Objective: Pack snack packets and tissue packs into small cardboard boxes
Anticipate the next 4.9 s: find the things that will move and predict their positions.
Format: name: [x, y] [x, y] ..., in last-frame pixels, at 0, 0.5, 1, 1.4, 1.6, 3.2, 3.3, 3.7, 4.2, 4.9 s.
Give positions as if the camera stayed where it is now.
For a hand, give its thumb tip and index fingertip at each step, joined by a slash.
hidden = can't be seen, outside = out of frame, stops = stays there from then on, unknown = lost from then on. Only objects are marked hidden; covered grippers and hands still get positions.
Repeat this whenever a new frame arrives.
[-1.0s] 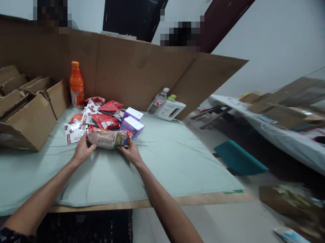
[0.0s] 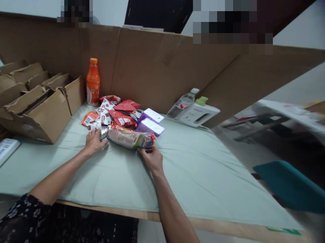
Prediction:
small cardboard box with taped flaps: [42, 116] [42, 117] [73, 162] [92, 170] [88, 181] [85, 168] [82, 183] [88, 168] [91, 162] [93, 158]
clear and red snack bag: [131, 138] [132, 141] [133, 140] [113, 161] [113, 161] [146, 91] [93, 149] [91, 159] [94, 160] [94, 160]
left hand: [104, 135]/[101, 130] [42, 121]/[29, 101] [35, 175]/[40, 173] [47, 179]/[56, 189] [46, 185]/[53, 198] [69, 158]/[64, 123] [65, 157]/[54, 121] [62, 160]/[50, 129] [61, 159]/[55, 135] [71, 174]/[81, 154]
right hand: [138, 146]/[143, 149] [138, 150]/[143, 152] [137, 149]/[141, 150] [162, 182]/[151, 174] [109, 195]/[95, 188] [136, 150]/[138, 160] [113, 159]/[114, 169] [108, 167]/[99, 156] [100, 143]/[93, 130] [115, 170]/[108, 162]

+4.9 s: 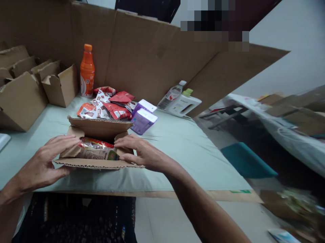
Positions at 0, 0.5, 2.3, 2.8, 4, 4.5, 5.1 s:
small cardboard box with taped flaps: [96, 145] [98, 145] hidden [191, 115] stops
purple tissue pack: [144, 121] [144, 121] [144, 121] [142, 122] [141, 139] [140, 140] [143, 135]
long cardboard box with taped flaps: [21, 103] [21, 103] [21, 103] [21, 103] [51, 139] [82, 145] [92, 150]
left hand: [75, 163]/[84, 142] [78, 144]/[74, 121] [112, 157]/[115, 146] [114, 161]/[113, 145] [31, 165]/[39, 169] [30, 153]/[41, 153] [50, 164]/[62, 167]
right hand: [117, 156]/[110, 149] [118, 143]/[111, 128] unknown

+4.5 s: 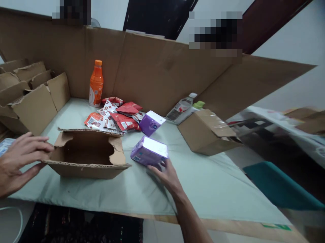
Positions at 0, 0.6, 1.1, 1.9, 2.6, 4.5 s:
purple tissue pack: [149, 153] [153, 149] [153, 149] [169, 157] [97, 162] [97, 151]
purple tissue pack: [151, 124] [151, 124] [151, 124] [151, 124] [151, 124] [163, 126]
long cardboard box with taped flaps: [89, 154] [98, 160] [116, 166] [107, 162] [112, 166] [113, 160]
left hand: [41, 160]/[51, 161] [58, 172]/[69, 177] [77, 170]/[90, 174] [88, 179]/[93, 175] [73, 177]/[80, 178] [76, 174]/[84, 170]
right hand: [150, 164]/[158, 154] [132, 174]/[128, 176] [160, 160]/[171, 143] [156, 175]/[158, 147] [110, 173]/[105, 147] [158, 152]/[165, 120]

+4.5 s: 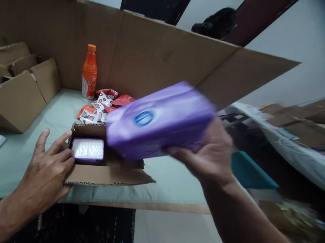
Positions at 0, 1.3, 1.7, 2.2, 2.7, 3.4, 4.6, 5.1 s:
purple tissue pack: [160, 122] [118, 153] [118, 153] hidden hidden hidden hidden hidden
long cardboard box with taped flaps: [107, 157] [106, 151] [104, 151] [104, 153] [198, 174] [231, 166] stops
plain cardboard box: [20, 101] [20, 101] [20, 101] [20, 101] [20, 101] [20, 101] [91, 163] [88, 158]
left hand: [66, 173]/[75, 169] [72, 163]/[76, 152] [79, 156]/[76, 133] [79, 153]/[86, 145] [90, 160]/[95, 144] [78, 158]/[81, 146] [48, 173]/[64, 169] [49, 178]/[59, 178]
right hand: [153, 149]/[162, 115] [134, 131]/[124, 127] [135, 139]/[128, 123] [119, 175]/[107, 147] [208, 188]/[205, 167] [201, 177]/[197, 167] [140, 159]/[129, 149] [125, 118]/[121, 116]

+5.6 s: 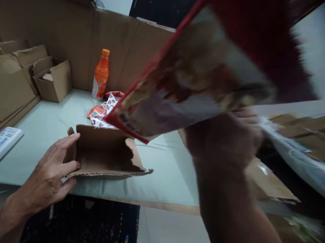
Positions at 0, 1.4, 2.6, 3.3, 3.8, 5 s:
plain cardboard box: [106, 154] [117, 150] [106, 151] [110, 150] [108, 154] [115, 153]
red snack packet: [208, 71] [107, 162] stops
white and brown snack packet: hidden [115, 115] [102, 154] stops
white Super Meal snack packet: [102, 122] [102, 122] [102, 122] [125, 103] [96, 144] [108, 148]
left hand: [71, 168]/[77, 171] [78, 170]/[89, 171] [77, 168]/[87, 168] [79, 168]/[87, 168] [78, 169]/[86, 172] [85, 164]/[90, 146]
right hand: [183, 103]/[169, 106] [118, 128]/[116, 115] [119, 123]/[105, 125] [131, 110]/[133, 109] [116, 146]/[118, 151] [141, 137]/[136, 125]

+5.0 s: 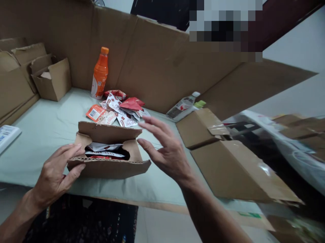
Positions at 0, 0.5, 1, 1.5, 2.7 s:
plain cardboard box: [109, 152] [111, 151] [161, 148] [184, 120] [185, 121]
small open cardboard box: [52, 78] [52, 78] [52, 78] [52, 78] [59, 112]
left hand: [81, 163]/[85, 145] [79, 155]/[91, 145] [96, 155]/[99, 141] [96, 161]/[100, 153] [46, 119]/[48, 109]
right hand: [137, 135]/[132, 123] [123, 176]/[114, 148] [169, 158]/[169, 139] [187, 121]/[204, 114] [132, 144]/[132, 139]

